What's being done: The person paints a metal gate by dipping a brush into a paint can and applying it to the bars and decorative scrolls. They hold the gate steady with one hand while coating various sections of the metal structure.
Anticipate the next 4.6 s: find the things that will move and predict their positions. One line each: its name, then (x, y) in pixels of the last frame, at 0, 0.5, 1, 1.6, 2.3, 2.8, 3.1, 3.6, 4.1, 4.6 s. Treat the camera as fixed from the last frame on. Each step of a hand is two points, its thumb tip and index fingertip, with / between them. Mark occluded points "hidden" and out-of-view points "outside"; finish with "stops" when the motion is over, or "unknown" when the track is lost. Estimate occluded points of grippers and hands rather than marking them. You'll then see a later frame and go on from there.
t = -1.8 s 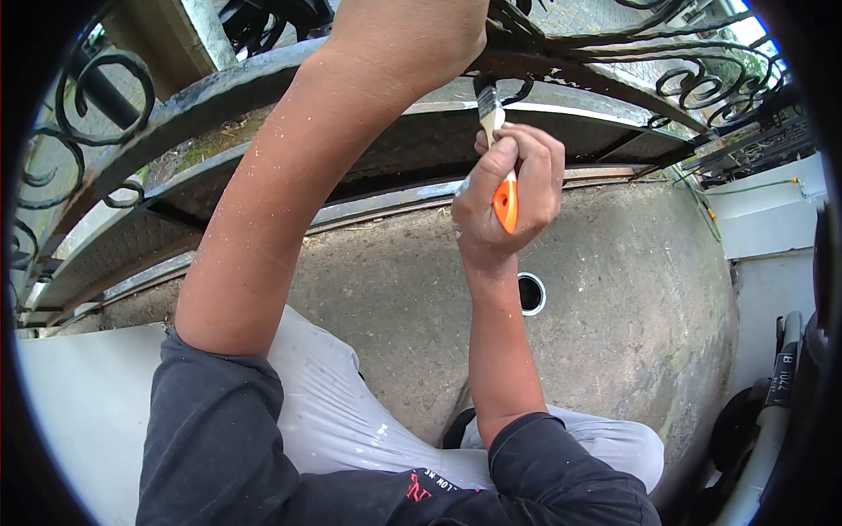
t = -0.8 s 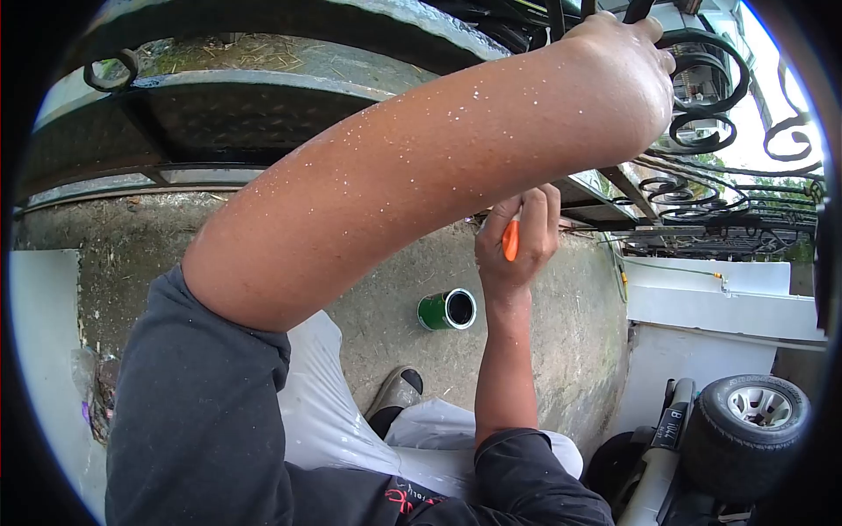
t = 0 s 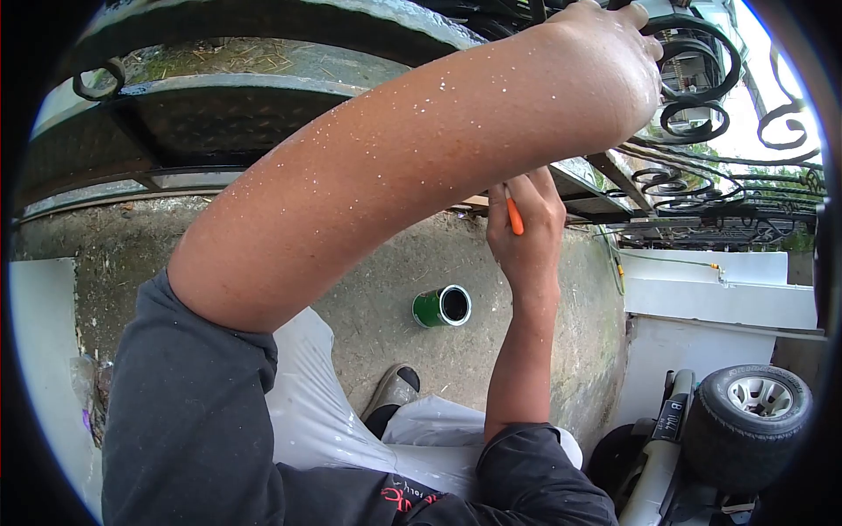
paintbrush with orange-tipped handle: (510, 205) (519, 202) (515, 194) (573, 208) (553, 204) (575, 216) (555, 211) (571, 220) (556, 210) (564, 194)
left hand: (598, 103)/(617, 83) (592, 97)/(608, 77) (601, 97)/(604, 77) (601, 79)/(611, 72) (590, 69)/(600, 67) (630, 100)/(628, 97) (611, 87)/(626, 82) (610, 87)/(621, 82) stops
right hand: (498, 181)/(496, 172) (507, 194)/(505, 183) (501, 188)/(502, 176) (569, 205)/(569, 198) (541, 192)/(543, 183) (569, 212)/(572, 204) (557, 208)/(560, 198) (571, 220)/(571, 212) (558, 208)/(559, 202) (573, 190)/(565, 183)

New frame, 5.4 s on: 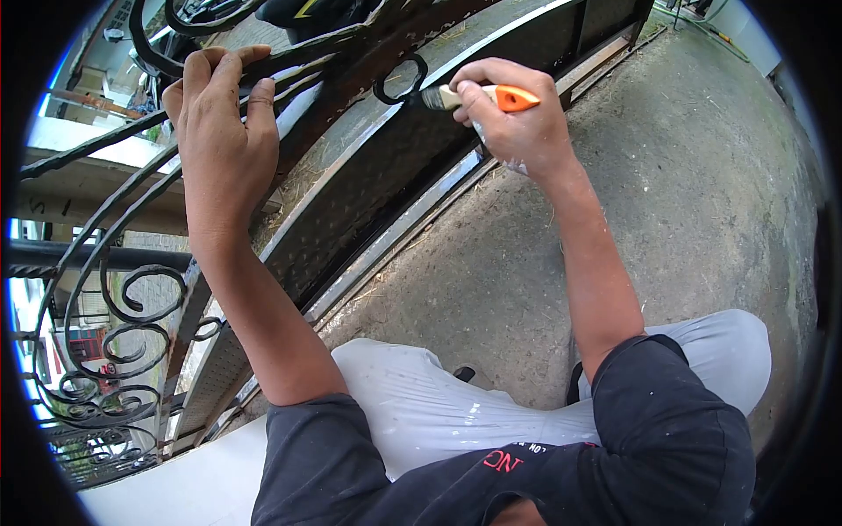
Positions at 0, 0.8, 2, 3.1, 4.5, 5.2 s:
paintbrush with orange-tipped handle: (471, 97) (466, 118) (447, 114) (515, 78) (518, 43) (499, 57)
left hand: (260, 81)/(262, 56) (259, 81)/(261, 52) (262, 78)/(260, 56) (265, 74)/(257, 57) (268, 40)/(262, 69) (281, 35)/(261, 63)
right hand: (460, 88)/(454, 82) (468, 110)/(460, 106) (441, 124)/(442, 121) (520, 65)/(511, 66) (519, 33)/(510, 36) (513, 49)/(500, 48)

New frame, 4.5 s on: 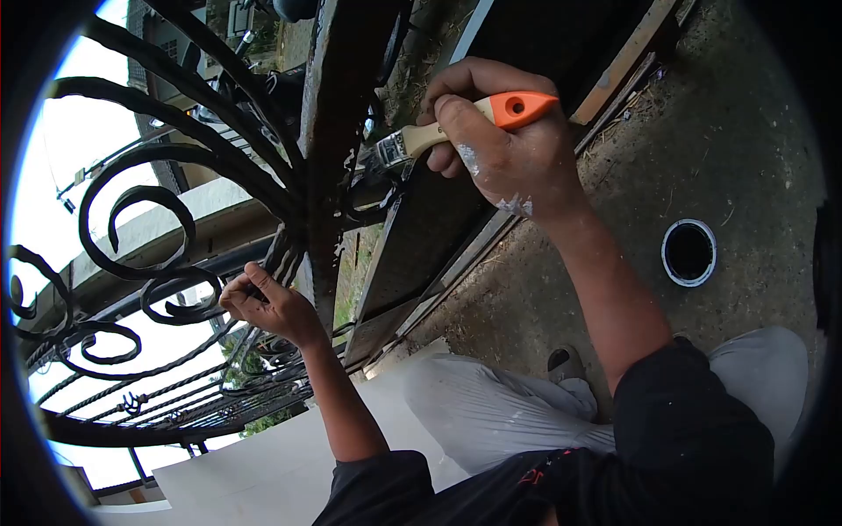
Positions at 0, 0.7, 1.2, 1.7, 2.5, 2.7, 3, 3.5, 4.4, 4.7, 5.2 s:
paintbrush with orange-tipped handle: (447, 129) (417, 193) (377, 334) (536, 342) (628, 300) (660, 283) (689, 283) (733, 241) (700, 210) (702, 211) (695, 213)
left hand: (246, 265)/(260, 281) (248, 261)/(256, 279) (254, 290)/(245, 282) (297, 359)/(291, 362) (287, 332)/(289, 329) (276, 347)/(286, 344) (262, 335)/(275, 331) (263, 335)/(274, 324) (256, 322)/(266, 308) (252, 313)/(258, 307) (246, 310)/(258, 303)
right hand: (440, 107)/(433, 119) (432, 165)/(414, 172) (351, 315)/(356, 309) (522, 344)/(535, 332) (610, 288)/(620, 280) (647, 278)/(653, 271) (679, 273)/(681, 269) (729, 229)/(728, 231) (696, 193)/(695, 195) (698, 194)/(696, 199) (692, 198)/(690, 204)

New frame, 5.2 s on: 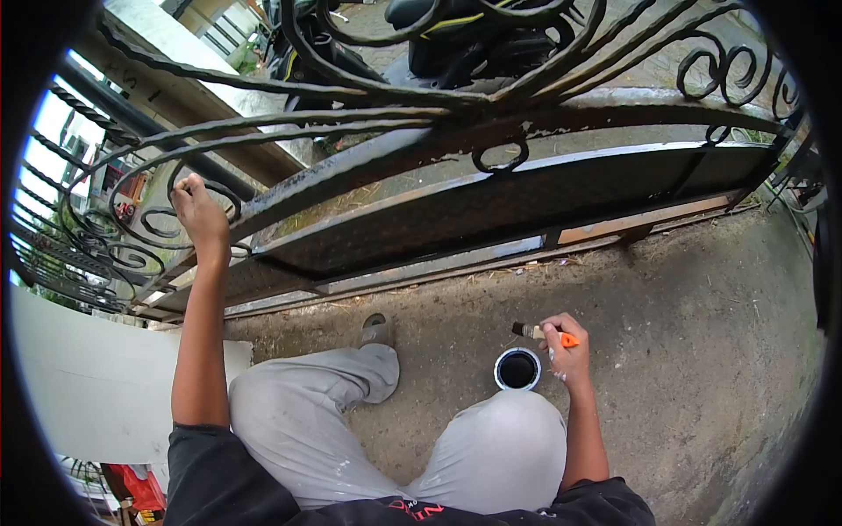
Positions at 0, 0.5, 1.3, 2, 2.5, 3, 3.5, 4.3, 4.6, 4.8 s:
paintbrush with orange-tipped handle: (545, 334) (513, 333) (503, 356) (530, 371) (539, 372) (540, 383) (544, 381) stops
left hand: (191, 174)/(195, 179) (199, 173)/(202, 177) (283, 304)/(285, 295) (229, 271)/(227, 258) (202, 239)/(202, 232) (226, 230)/(222, 222) (218, 234)/(219, 221) stops
right hand: (547, 324)/(544, 328) (513, 324)/(512, 327) (493, 339)/(507, 352) (529, 364)/(530, 367) (543, 361)/(543, 364) (544, 374)/(544, 379) (550, 367)/(551, 371) (551, 363)/(552, 371) stops

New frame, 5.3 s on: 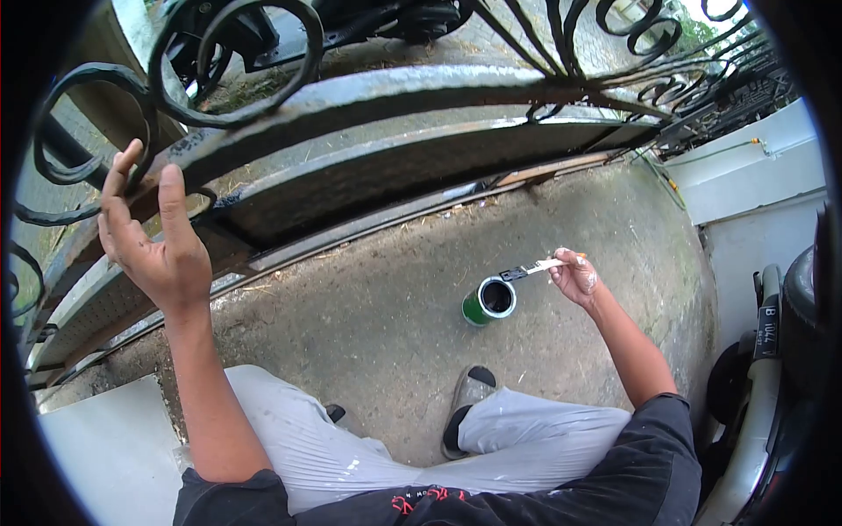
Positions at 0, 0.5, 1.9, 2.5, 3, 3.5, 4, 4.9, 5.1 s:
paintbrush with orange-tipped handle: (542, 266) (469, 135) (518, 156) (542, 147) (495, 129) (426, 151) (480, 143) (563, 137) (493, 160)
right hand: (561, 250)/(558, 254) (495, 116)/(486, 120) (517, 166)/(514, 154) (546, 148)/(546, 140) (519, 114)/(505, 111) (423, 145)/(423, 147) (516, 136)/(508, 138) (552, 128)/(555, 128) (496, 155)/(499, 148)

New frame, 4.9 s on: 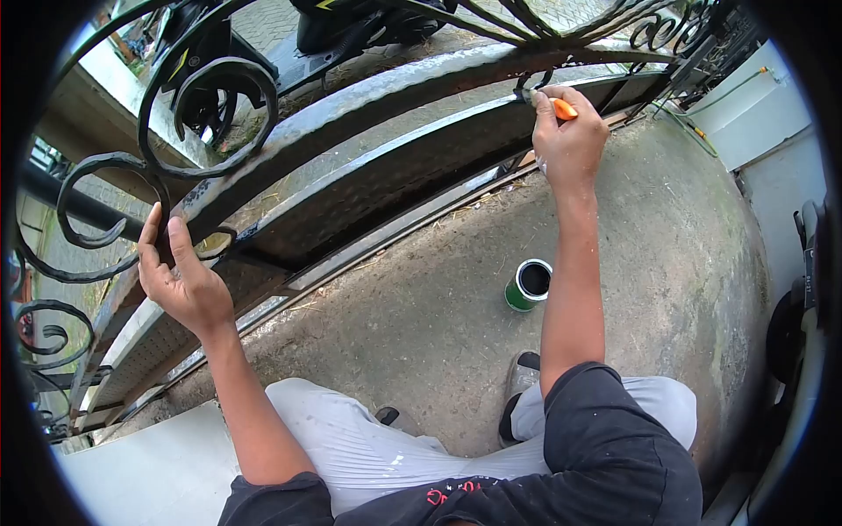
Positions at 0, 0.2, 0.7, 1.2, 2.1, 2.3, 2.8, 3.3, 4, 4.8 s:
paintbrush with orange-tipped handle: (547, 103) (477, 143) (514, 126) (526, 117) (455, 157) (457, 164) (593, 178) (566, 245) (550, 263) (571, 252)
left hand: (169, 222)/(162, 203) (166, 221)/(162, 203) (167, 221)/(161, 204) (168, 219)/(162, 205) (166, 219)/(163, 202) (162, 224)/(161, 203) (158, 221)/(158, 207) (158, 218)/(165, 201) (155, 219)/(158, 196) (150, 219)/(159, 197)
right hand: (534, 96)/(537, 95) (479, 138)/(480, 130) (515, 125)/(514, 119) (522, 116)/(523, 112) (449, 155)/(448, 152) (457, 160)/(450, 154) (606, 157)/(599, 166) (562, 225)/(567, 234) (544, 251)/(549, 254) (563, 240)/(568, 249)

